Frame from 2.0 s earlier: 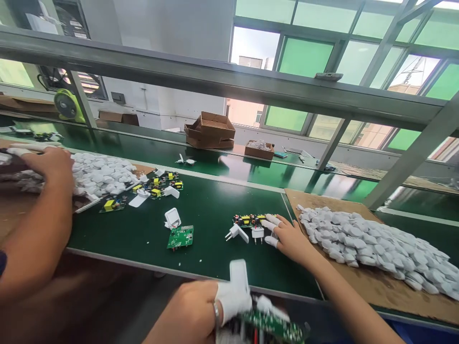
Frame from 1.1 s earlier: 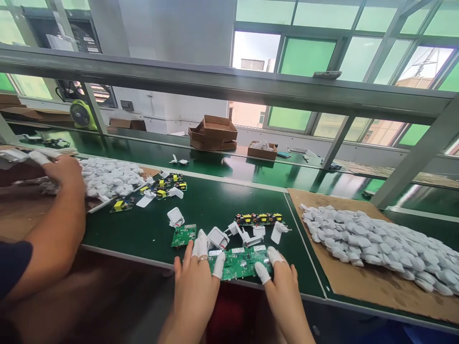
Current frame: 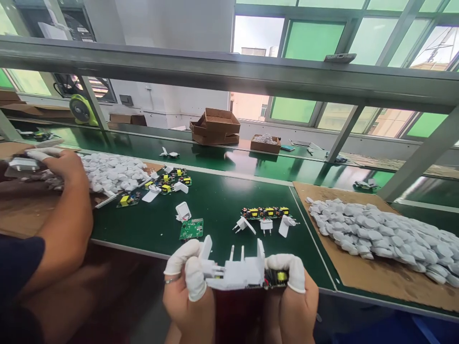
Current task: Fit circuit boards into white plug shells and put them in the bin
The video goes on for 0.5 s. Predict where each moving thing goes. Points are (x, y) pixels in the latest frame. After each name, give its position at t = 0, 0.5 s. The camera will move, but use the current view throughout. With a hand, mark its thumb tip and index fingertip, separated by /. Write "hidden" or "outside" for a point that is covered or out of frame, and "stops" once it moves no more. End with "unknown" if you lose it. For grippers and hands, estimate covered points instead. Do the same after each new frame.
three-board circuit strip with white plugs: (240, 275) (253, 294)
left hand: (192, 254)/(193, 245) (231, 244)/(231, 247)
right hand: (287, 258)/(269, 269) (290, 267)/(280, 294)

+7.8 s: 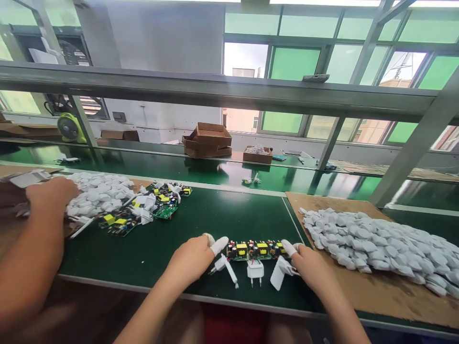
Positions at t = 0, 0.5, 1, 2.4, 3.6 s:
three-board circuit strip with white plugs: (256, 250) (259, 238) (256, 254) (242, 278) (240, 238)
left hand: (218, 245)/(219, 247) (240, 242)/(236, 234) (242, 264)/(226, 252) (189, 265)/(206, 238) (188, 224)/(192, 216)
right hand: (291, 250)/(291, 255) (279, 246)/(276, 238) (267, 265)/(275, 252) (254, 273)/(253, 264) (232, 242)/(231, 238)

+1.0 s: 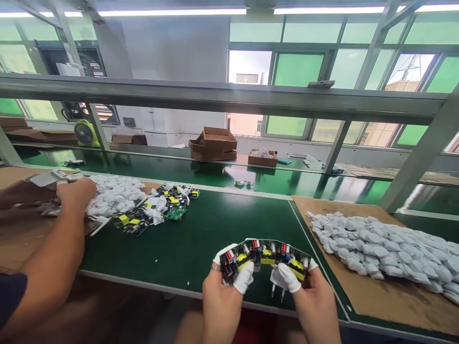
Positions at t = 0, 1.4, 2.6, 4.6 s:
three-board circuit strip with white plugs: (266, 255) (253, 278) (249, 239) hidden
left hand: (253, 264)/(236, 252) (204, 262)/(216, 238) (198, 225)/(201, 218) unknown
right hand: (278, 265)/(284, 254) (266, 273)/(263, 265) (242, 243)/(241, 239) outside

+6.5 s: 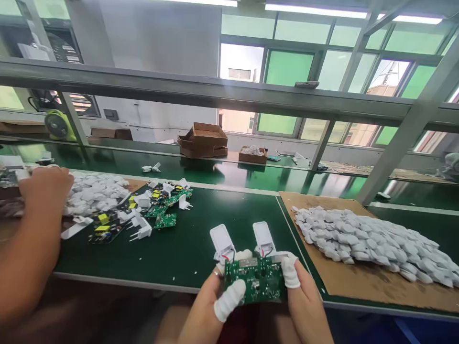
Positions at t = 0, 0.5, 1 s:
two-board circuit strip with white plugs: (254, 280) (247, 294) (245, 277)
left hand: (237, 271)/(238, 255) (229, 246)/(233, 271) (233, 243)/(235, 257)
right hand: (282, 262)/(266, 264) (267, 273)/(256, 290) (260, 256)/(250, 267)

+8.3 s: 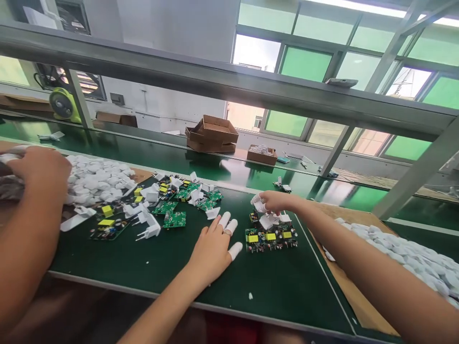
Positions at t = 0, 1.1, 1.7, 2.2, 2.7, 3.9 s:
three-board circuit strip with white plugs: (271, 238) (261, 237) (266, 236) (268, 244) (282, 277) (287, 282)
single green circuit board with white plug: hidden (222, 199) (228, 184) hidden hidden hidden
left hand: (240, 247)/(239, 228) (238, 216)/(229, 205) (239, 195)/(232, 189) (261, 268)/(241, 244) (261, 269)/(255, 255) (222, 258)/(224, 255)
right hand: (267, 210)/(252, 205) (272, 241)/(266, 223) (294, 272)/(289, 251) (296, 247)/(295, 236) (326, 278)/(321, 258) (308, 278)/(294, 272)

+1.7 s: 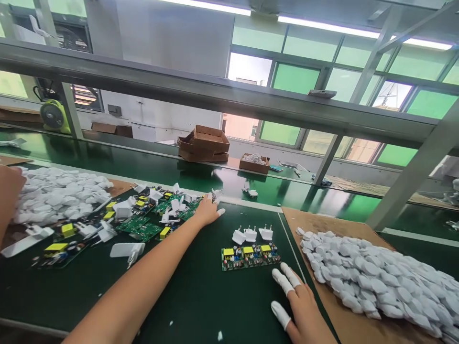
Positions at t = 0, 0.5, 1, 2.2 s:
three-board circuit strip with white plugs: (250, 255) (251, 265) (259, 311) (263, 319)
left hand: (223, 208)/(217, 201) (238, 297)/(220, 267) (230, 304)/(228, 284) (181, 292)/(191, 285)
right hand: (279, 300)/(275, 272) (279, 270)/(282, 254) (306, 314)/(305, 284) (282, 317)/(270, 306)

